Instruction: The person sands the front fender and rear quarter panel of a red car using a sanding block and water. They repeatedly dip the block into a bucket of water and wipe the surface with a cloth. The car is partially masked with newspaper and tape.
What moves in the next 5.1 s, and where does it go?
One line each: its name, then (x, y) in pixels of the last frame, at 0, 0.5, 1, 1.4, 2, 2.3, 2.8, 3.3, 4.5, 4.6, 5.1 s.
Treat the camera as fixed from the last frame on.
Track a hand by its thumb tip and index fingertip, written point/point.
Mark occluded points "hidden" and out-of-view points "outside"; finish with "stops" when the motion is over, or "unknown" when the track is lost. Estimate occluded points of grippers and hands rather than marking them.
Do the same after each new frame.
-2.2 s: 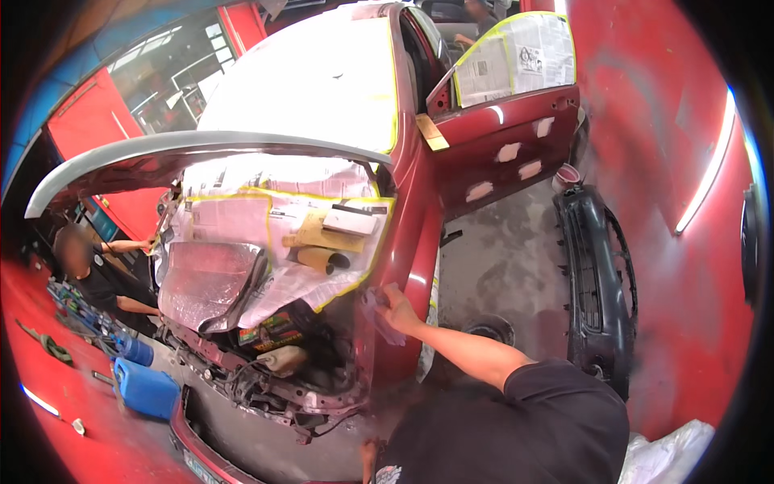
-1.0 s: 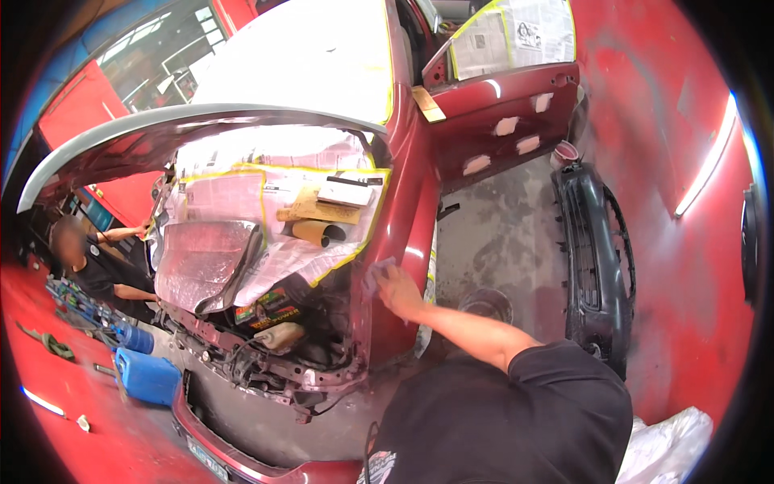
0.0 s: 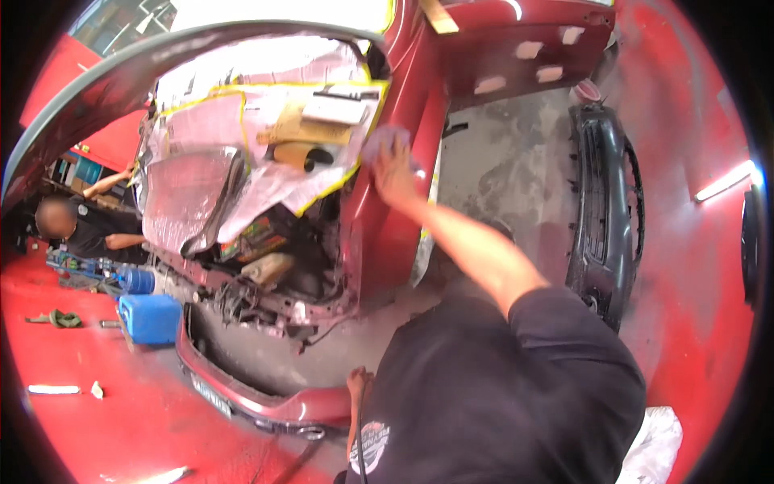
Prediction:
purple cloth: (386, 148) (396, 97) (395, 99) (396, 67) (410, 71) (431, 64) (424, 63) (406, 116) (398, 138) (400, 136) (410, 122)
left hand: (363, 366)/(367, 367) (365, 342)/(366, 342) (373, 341)/(375, 341) (376, 346)/(377, 347) (376, 351)/(377, 352) (371, 357)/(372, 357) (354, 346)/(354, 342) (341, 339)/(345, 342) (335, 373)/(338, 372) (333, 374)/(335, 373) (341, 368)/(343, 368)
right hand: (374, 165)/(381, 138) (389, 108)/(393, 90) (383, 116)/(391, 92) (388, 76)/(395, 61) (399, 81)/(414, 68) (420, 72)/(423, 68) (412, 64)/(421, 67) (394, 125)/(404, 104) (379, 152)/(389, 135) (382, 148)/(388, 136) (399, 124)/(399, 122)

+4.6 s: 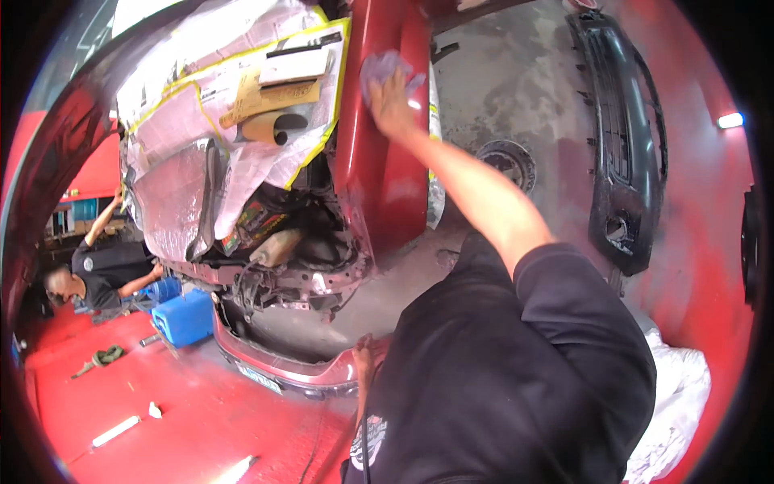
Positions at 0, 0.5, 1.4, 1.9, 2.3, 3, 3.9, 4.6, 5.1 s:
purple cloth: (387, 76) (395, 59) (365, 14) (396, 44) (414, 33) (416, 220) (455, 226) (469, 207) (474, 221)
left hand: (370, 337)/(372, 335) (377, 330)/(379, 328) (402, 303)/(404, 304) (402, 306)/(404, 305) (389, 306)/(392, 304) (407, 274)/(404, 263) (470, 246)/(466, 229) (482, 232)/(465, 208) (473, 231)/(461, 222)
right hand: (370, 94)/(374, 79) (383, 64)/(383, 61) (357, 18)/outside (391, 56)/(399, 38) (405, 56)/(408, 49) (430, 226)/(417, 215) (452, 222)/(433, 204) (489, 193)/(469, 192) (492, 216)/(459, 203)

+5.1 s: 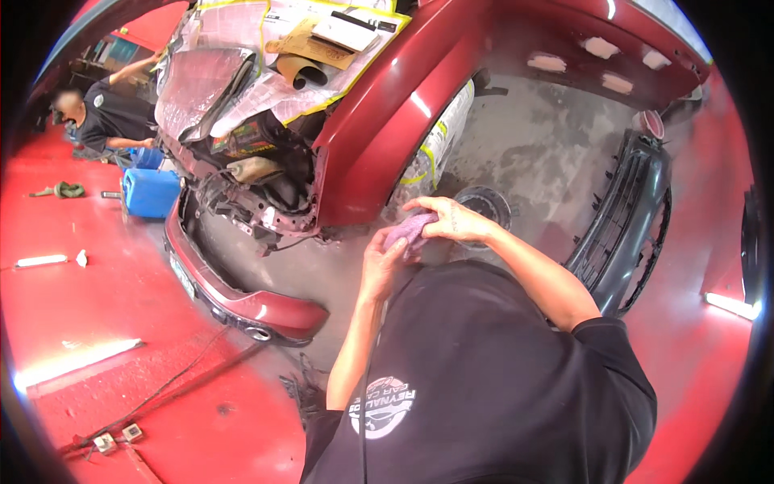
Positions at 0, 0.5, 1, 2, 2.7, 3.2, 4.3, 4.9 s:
purple cloth: (410, 231) (351, 222) (304, 255) (348, 188) (379, 191) (320, 185) (302, 221) (306, 230)
white and black sanding block: (346, 31) (346, 31) (360, 34) (379, 151) (406, 197) (405, 133) (369, 116) (387, 96)
left hand: (403, 238)/(401, 227) (333, 220)/(346, 204) (283, 242)/(296, 233) (347, 153)/(355, 151) (396, 185)/(385, 165) (329, 164)/(329, 155) (313, 210)/(315, 202) (315, 211)/(320, 203)
right hand: (425, 235)/(406, 210) (364, 239)/(350, 217) (355, 40)/(373, 15) (386, 157)/(392, 131) (415, 191)/(408, 167) (393, 125)/(420, 107) (364, 103)/(391, 85) (377, 84)/(401, 69)

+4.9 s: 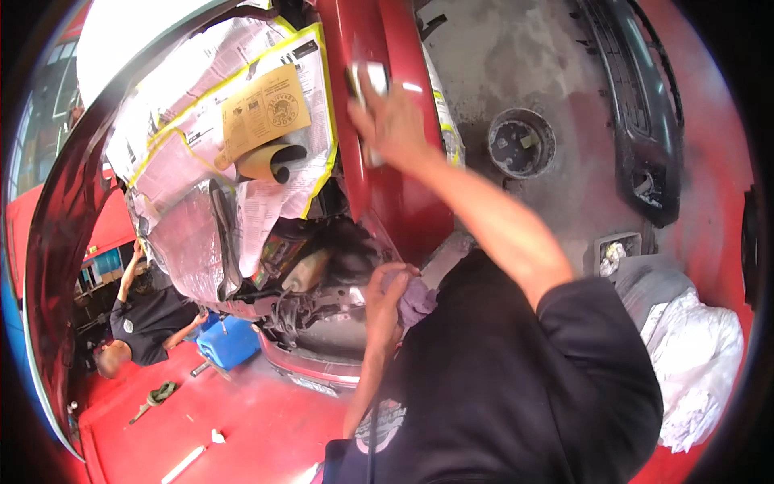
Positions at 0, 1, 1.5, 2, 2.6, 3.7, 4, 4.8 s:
purple cloth: (414, 299) (405, 279) (405, 287) (394, 278) (388, 270) (401, 277) (388, 272) (401, 267)
white and black sanding block: (374, 111) (389, 54) (367, 124) (372, 115) (373, 120) (366, 132) (384, 65) (373, 60)
left hand: (407, 275)/(404, 263) (404, 271)/(387, 245) (406, 289)/(390, 259) (394, 282)/(371, 250) (389, 274)/(357, 239) (402, 280)/(380, 252) (391, 279)/(369, 247) (404, 274)/(383, 243)
right hand: (353, 109)/(360, 75) (370, 60)/(371, 27) (346, 125)/(354, 80) (358, 119)/(354, 94) (357, 115)/(373, 79) (359, 98)/(370, 66) (361, 76)/(377, 46) (351, 65)/(366, 30)

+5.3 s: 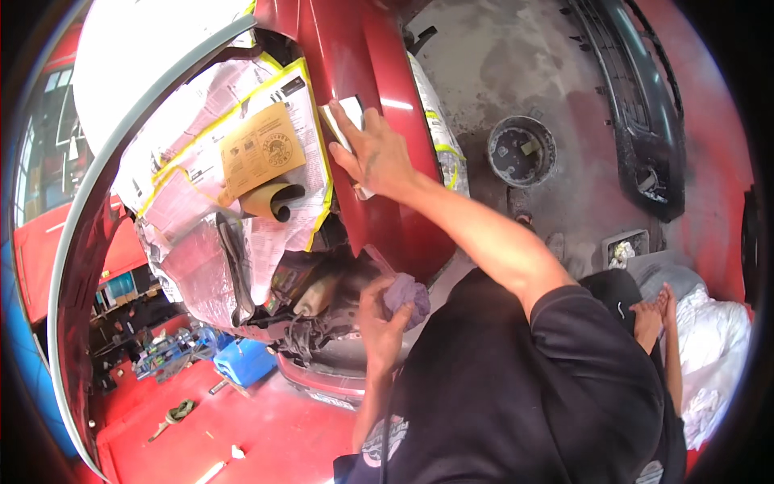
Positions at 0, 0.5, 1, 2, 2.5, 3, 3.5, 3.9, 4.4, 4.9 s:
purple cloth: (406, 299) (392, 298) (394, 278) (366, 51) (394, 203) (462, 278) (473, 262) (471, 289) (488, 307) (509, 314)
white and black sanding block: (352, 145) (380, 117) (382, 91) (545, 211) (541, 217) (543, 243) (538, 236) (514, 246) (502, 280) (494, 291)
left hand: (410, 307)/(390, 279) (396, 307)/(375, 280) (398, 282)/(375, 254) (369, 65)/(371, 48) (397, 216)/(394, 204) (451, 283)/(458, 273) (461, 252)/(467, 233) (463, 271)/(477, 266) (486, 287)/(497, 266) (502, 296)/(497, 278)
right hand: (333, 132)/(336, 90) (357, 117)/(374, 79) (368, 81)/(381, 54) (543, 199)/(542, 186) (542, 205)/(541, 187) (550, 229)/(537, 221) (543, 218)/(529, 219) (509, 238)/(508, 213) (492, 286)/(490, 244) (507, 320)/(490, 285)

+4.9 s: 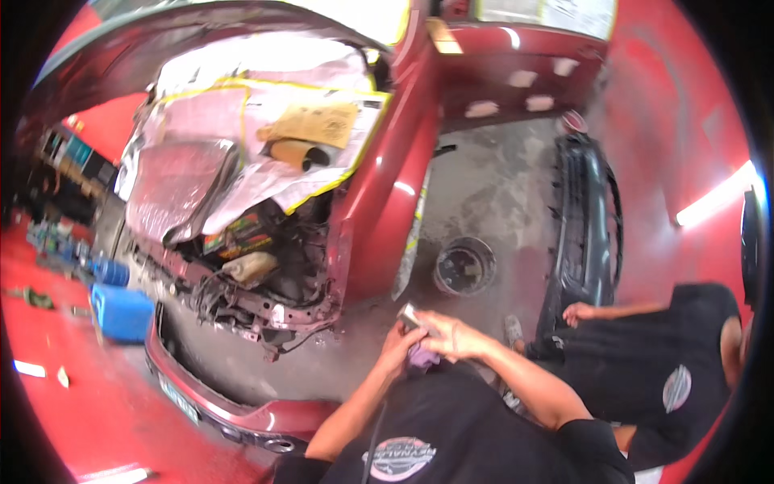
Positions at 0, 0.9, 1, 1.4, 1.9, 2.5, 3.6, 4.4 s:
purple cloth: (422, 353) (402, 405) (401, 403) (388, 376) (391, 355) hidden hidden hidden
white and black sanding block: (417, 322) (405, 388) (404, 385) (395, 357) (401, 333) (363, 332) (348, 355) (345, 368)
left hand: (423, 330)/(419, 321) (396, 385)/(397, 384) (394, 380)/(395, 380) (388, 353)/(382, 352) (395, 333)/(393, 315) (371, 342)/(356, 319) (355, 366)/(338, 347) (353, 378)/(337, 364)
right hand: (424, 345)/(418, 312) (409, 420)/(356, 425) (413, 430)/(359, 430) (382, 444)/(359, 423) (414, 334)/(418, 310) (445, 346)/(450, 332) (465, 358)/(468, 350) (459, 353)/(458, 346)

